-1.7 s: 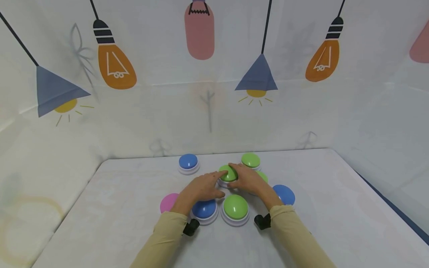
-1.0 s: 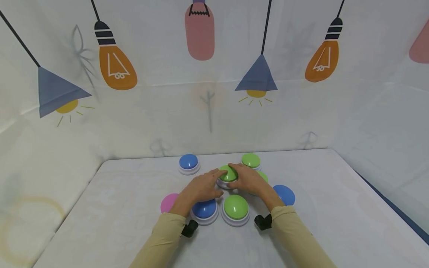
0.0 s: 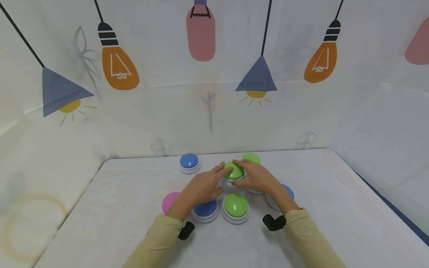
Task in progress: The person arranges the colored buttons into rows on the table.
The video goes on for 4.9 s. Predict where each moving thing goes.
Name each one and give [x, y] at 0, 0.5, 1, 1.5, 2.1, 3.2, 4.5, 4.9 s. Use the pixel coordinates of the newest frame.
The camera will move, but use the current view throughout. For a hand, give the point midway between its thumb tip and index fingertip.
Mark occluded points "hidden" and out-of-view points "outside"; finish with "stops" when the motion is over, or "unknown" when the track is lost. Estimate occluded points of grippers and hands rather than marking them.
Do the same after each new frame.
green button with white base: [233, 173] [242, 177] [253, 185] [264, 197] [266, 207] stops
left hand: [228, 181] [238, 187] [249, 195] [261, 207] [264, 216] [265, 215] stops
right hand: [234, 173] [242, 178] [254, 186] [266, 199] [269, 209] stops

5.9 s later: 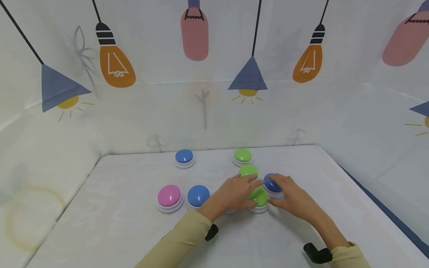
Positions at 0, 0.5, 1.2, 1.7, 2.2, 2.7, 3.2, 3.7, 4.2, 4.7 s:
blue button with white base: [273, 185] [273, 185] [275, 185] [276, 184] [277, 181] [271, 173] [260, 169] [240, 174] [219, 184] [193, 197]
left hand: [262, 195] [270, 183] [276, 185] [275, 187] [278, 182] [273, 174] [264, 174] [242, 180] [219, 192] [193, 207]
right hand: [271, 191] [280, 186] [279, 187] [279, 187] [281, 182] [277, 175] [267, 170] [248, 174] [226, 184] [199, 197]

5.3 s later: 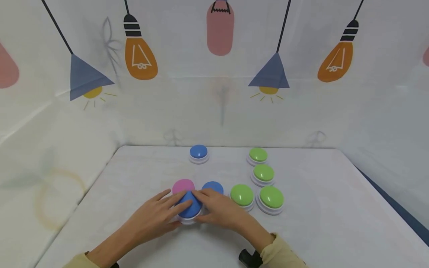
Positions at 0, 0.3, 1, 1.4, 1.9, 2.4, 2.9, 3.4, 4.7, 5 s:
blue button with white base: [188, 207] [182, 211] [176, 222] stops
left hand: [184, 218] [178, 221] [172, 233] [171, 234] [172, 234] [175, 229] [191, 214] [208, 199] [261, 175] [262, 173]
right hand: [193, 208] [187, 211] [182, 221] [181, 222] [181, 223] [183, 221] [198, 204] [227, 184] [270, 170] [271, 170]

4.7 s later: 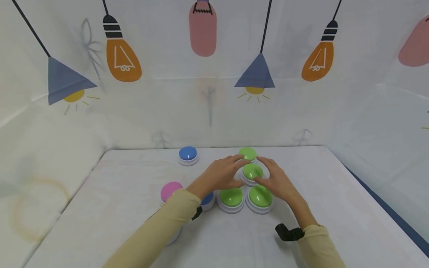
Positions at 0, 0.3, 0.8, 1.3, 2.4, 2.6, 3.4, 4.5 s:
green button with white base: [252, 174] [252, 174] [252, 174] [253, 175] [252, 176] [252, 175] [252, 172] [245, 168]
right hand: [258, 169] [259, 169] [255, 172] [253, 173] [251, 173] [251, 173] [252, 169] [244, 166]

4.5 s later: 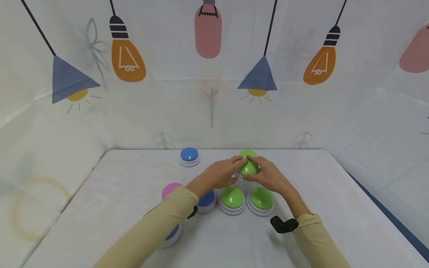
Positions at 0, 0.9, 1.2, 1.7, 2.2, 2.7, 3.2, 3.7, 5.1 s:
green button with white base: [247, 169] [239, 169] [235, 169] [227, 175] [218, 182] [212, 190] [206, 200] [203, 209] [200, 228]
left hand: [243, 172] [234, 175] [229, 176] [221, 181] [213, 188] [206, 199] [199, 211] [197, 220] [196, 239]
right hand: [247, 167] [238, 168] [234, 169] [225, 174] [217, 180] [210, 189] [203, 200] [201, 210] [198, 229]

